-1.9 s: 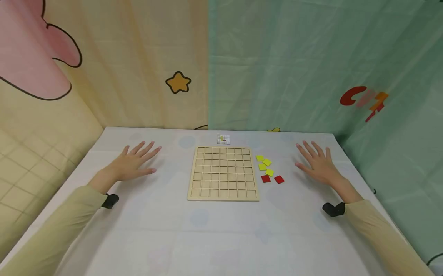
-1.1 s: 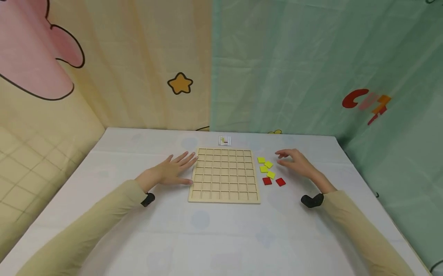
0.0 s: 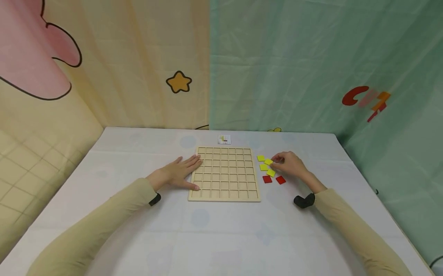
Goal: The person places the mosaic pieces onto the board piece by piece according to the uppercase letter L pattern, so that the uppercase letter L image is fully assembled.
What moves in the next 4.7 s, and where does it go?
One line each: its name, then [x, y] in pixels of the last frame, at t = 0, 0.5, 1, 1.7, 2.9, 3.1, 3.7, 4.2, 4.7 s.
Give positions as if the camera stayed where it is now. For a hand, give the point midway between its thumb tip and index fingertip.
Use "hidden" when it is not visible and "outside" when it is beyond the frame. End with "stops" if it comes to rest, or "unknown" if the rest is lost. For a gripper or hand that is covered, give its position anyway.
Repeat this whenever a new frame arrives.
yellow square mosaic tile: [269, 162] [268, 162] [269, 160] [250, 153] [217, 153] stops
right hand: [271, 164] [270, 165] [271, 162] [251, 155] [217, 155] [217, 156] [216, 156] [224, 151] [253, 147]

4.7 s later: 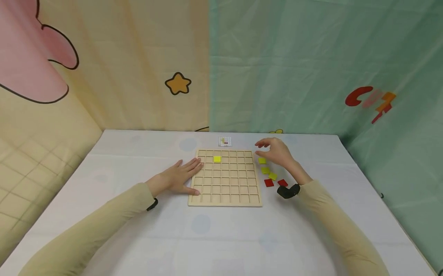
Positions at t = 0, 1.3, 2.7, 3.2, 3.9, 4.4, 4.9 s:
yellow square mosaic tile: [262, 160] [263, 160] [228, 161] [218, 164] stops
right hand: [254, 150] [263, 162] [229, 162] [218, 165] [217, 166] [223, 163] [241, 157]

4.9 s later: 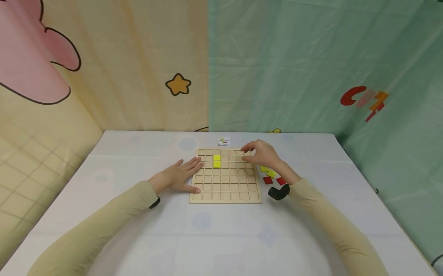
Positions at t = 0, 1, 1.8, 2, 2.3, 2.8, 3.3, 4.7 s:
yellow square mosaic tile: [264, 169] [264, 169] [265, 168] [265, 168] [264, 167] [255, 163] [237, 163] [217, 171]
right hand: [240, 155] [267, 166] [264, 169] [265, 170] [264, 169] [257, 167] [238, 166] [215, 172]

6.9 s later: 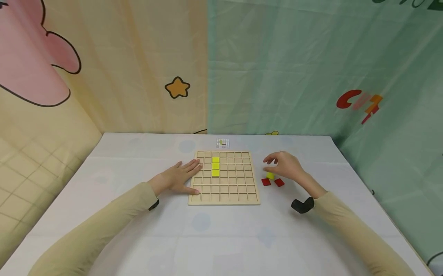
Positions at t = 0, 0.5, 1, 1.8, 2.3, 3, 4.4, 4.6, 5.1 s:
yellow square mosaic tile: [270, 176] [270, 176] [271, 175] [254, 169] [234, 172] [218, 178] [215, 180] stops
right hand: [263, 167] [271, 176] [273, 178] [255, 172] [235, 174] [219, 180] [215, 182] stops

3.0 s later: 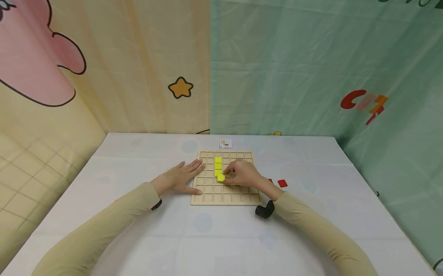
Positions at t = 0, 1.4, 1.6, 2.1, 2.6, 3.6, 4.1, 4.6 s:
right hand: [222, 180] [218, 182] [218, 182] [219, 182] [232, 172] [266, 180] [271, 185] [271, 185]

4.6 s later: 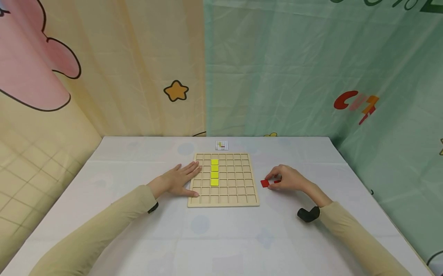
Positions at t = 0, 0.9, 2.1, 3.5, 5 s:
red square mosaic tile: [265, 183] [261, 176] [230, 177] [223, 182] [223, 183]
right hand: [267, 185] [264, 178] [231, 179] [224, 184] [269, 167]

